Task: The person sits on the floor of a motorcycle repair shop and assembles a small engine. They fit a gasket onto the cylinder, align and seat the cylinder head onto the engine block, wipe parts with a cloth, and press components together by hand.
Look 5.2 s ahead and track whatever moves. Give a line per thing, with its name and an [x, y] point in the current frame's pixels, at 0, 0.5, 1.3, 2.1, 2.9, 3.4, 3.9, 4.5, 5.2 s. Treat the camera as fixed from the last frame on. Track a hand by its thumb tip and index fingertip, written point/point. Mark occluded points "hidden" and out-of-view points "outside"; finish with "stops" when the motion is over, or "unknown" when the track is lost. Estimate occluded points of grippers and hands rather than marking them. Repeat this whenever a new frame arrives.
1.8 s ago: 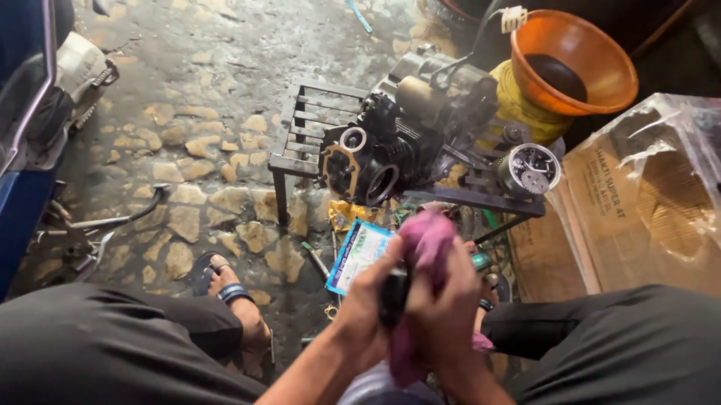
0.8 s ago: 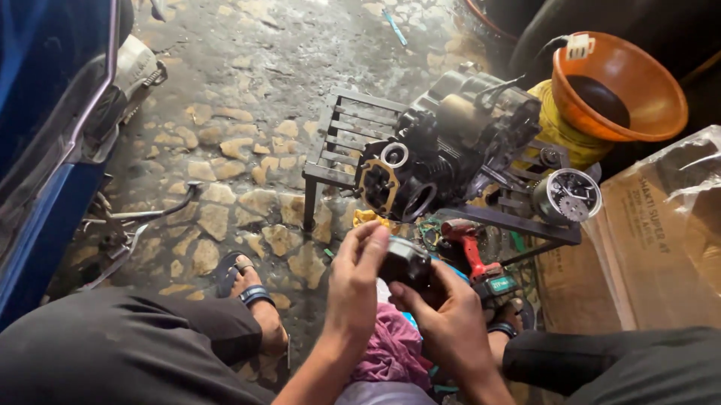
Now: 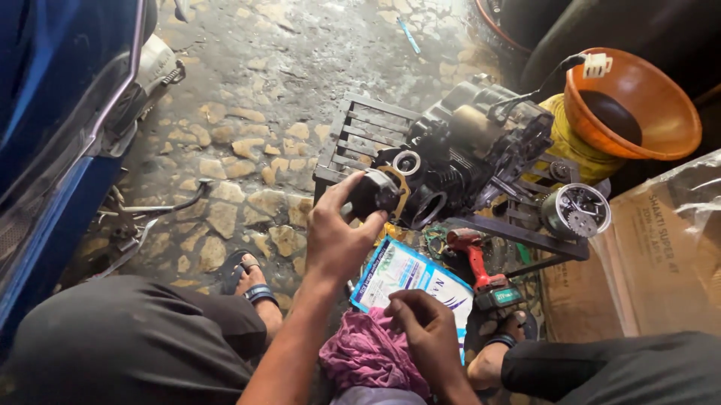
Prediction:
black cylinder head cover: [373, 194] [371, 191] [373, 192] [445, 303] [377, 229] [373, 192] stops
left hand: [381, 211]/[359, 171] [376, 206]/[356, 170] [376, 205]/[357, 167] [442, 320]/[464, 281] [400, 250]/[375, 217] [389, 208]/[360, 171] [391, 205]/[359, 169] [387, 205]/[359, 168] [386, 203]/[358, 166]
right hand: [396, 304]/[391, 300] [392, 309]/[386, 308] [391, 309]/[385, 308] [467, 272]/[435, 265] [480, 275]/[443, 255] [456, 285]/[430, 287] [453, 286]/[428, 289] stops

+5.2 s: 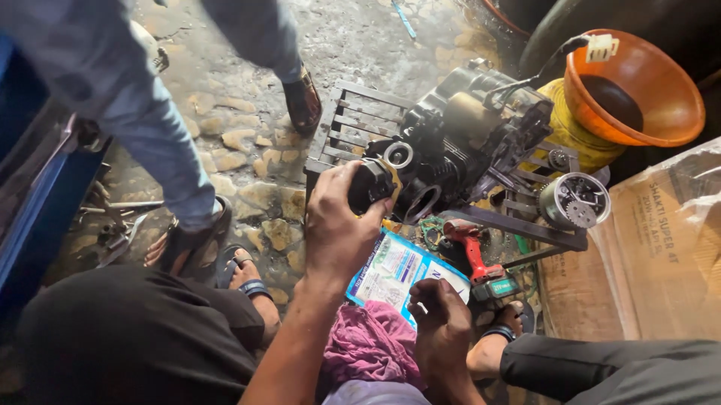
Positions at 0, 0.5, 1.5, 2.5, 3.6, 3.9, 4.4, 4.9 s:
black cylinder head cover: [371, 186] [367, 181] [349, 191] [352, 186] [371, 172] stops
left hand: [387, 201]/[358, 162] [388, 196]/[360, 157] [363, 206]/[340, 164] [371, 200]/[347, 157] [390, 187]/[358, 147] [383, 184]/[354, 146] [389, 183]/[361, 149] [386, 184]/[361, 152]
right hand: [450, 286]/[427, 289] [432, 289]/[411, 293] [377, 277]/[361, 280] [379, 270]/[362, 277] [378, 266]/[367, 271] [380, 261]/[370, 265] [424, 152]/[434, 142] [405, 171]/[410, 145]

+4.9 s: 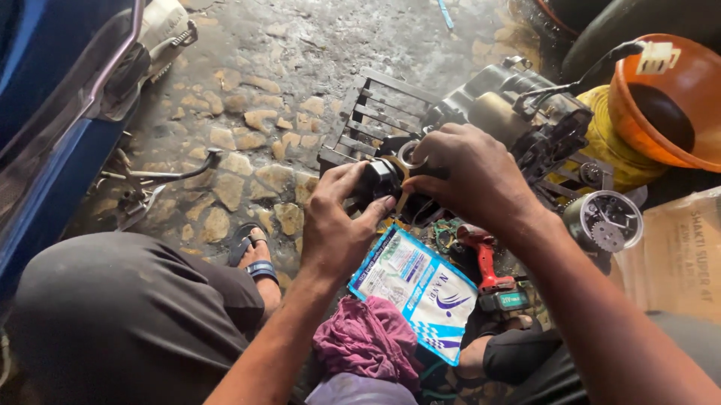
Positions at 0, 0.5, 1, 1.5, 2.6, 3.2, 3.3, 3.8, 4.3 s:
black cylinder head cover: [377, 182] [379, 185] [378, 182] [392, 183] [393, 181] [389, 183] [384, 186] [363, 268] [372, 243]
left hand: [389, 200]/[366, 162] [393, 201]/[367, 162] [320, 144]/[328, 143] [341, 98]/[309, 88] [348, 132]/[322, 112] [336, 129]/[319, 108] [328, 130]/[306, 109] [313, 229]/[311, 234] [381, 256]/[365, 227]
right hand: [411, 188]/[420, 160] [414, 188]/[427, 159] [448, 93]/[439, 117] [464, 94]/[442, 115] [464, 83]/[448, 106] [463, 85]/[446, 107] [464, 83]/[447, 106] [459, 81]/[444, 102] [454, 76]/[438, 105]

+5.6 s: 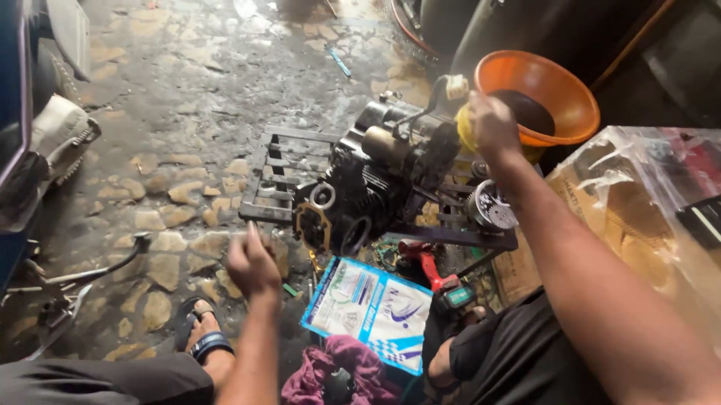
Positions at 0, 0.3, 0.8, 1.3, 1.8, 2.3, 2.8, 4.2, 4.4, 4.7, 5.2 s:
black motorcycle engine: [375, 174] [377, 185] [381, 182] [379, 199] [382, 200] [393, 194] [395, 184] [392, 157] [403, 164] [406, 162] [407, 179]
left hand: [254, 229]/[264, 241] [318, 145]/[318, 163] [360, 142]/[358, 155] [370, 172]/[388, 190] [367, 154]/[401, 187] [365, 151]/[412, 175] [370, 156]/[414, 185] [395, 179]/[379, 166] [418, 220]/[379, 174] [416, 239]/[376, 162] [426, 236]/[377, 163]
right hand: [474, 97]/[463, 110] [460, 128]/[446, 139] [465, 119]/[440, 131] [458, 138]/[444, 141] [436, 141]/[429, 148] [425, 143]/[421, 150] [421, 137]/[413, 146] [480, 123]/[464, 133] [434, 281]/[434, 288] [319, 345]/[313, 336] [324, 391]/[312, 351]

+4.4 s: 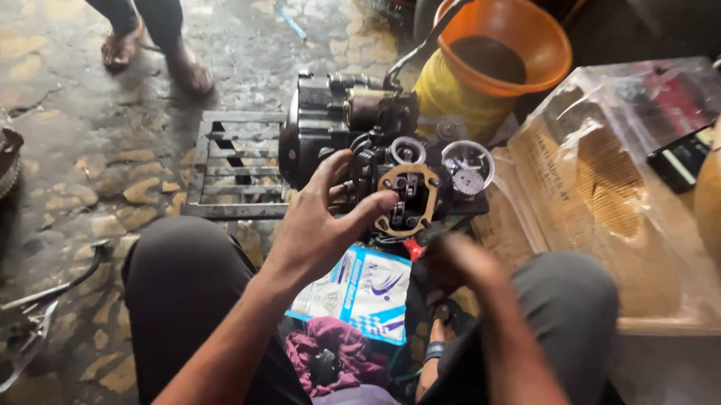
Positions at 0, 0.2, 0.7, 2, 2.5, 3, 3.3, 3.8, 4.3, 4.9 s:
black motorcycle engine: [363, 141] [372, 143] [367, 175] [365, 138] [358, 127] [382, 146] stops
tan paper gasket: [407, 200] [407, 200] [407, 200] [407, 200] [407, 200] [407, 200] [407, 200] [413, 173] [411, 188] [408, 199]
left hand: [392, 203]/[344, 152] [394, 223]/[337, 138] [405, 218]/[339, 140] [402, 210]/[328, 135] [381, 201]/[336, 144] [363, 213]/[323, 139] [359, 175]/[343, 142] [399, 146]/[390, 152] [401, 151]/[388, 153] [364, 199]/[374, 200]
right hand: [424, 253]/[424, 261] [312, 333]/[306, 324] [324, 375]/[307, 337] unknown

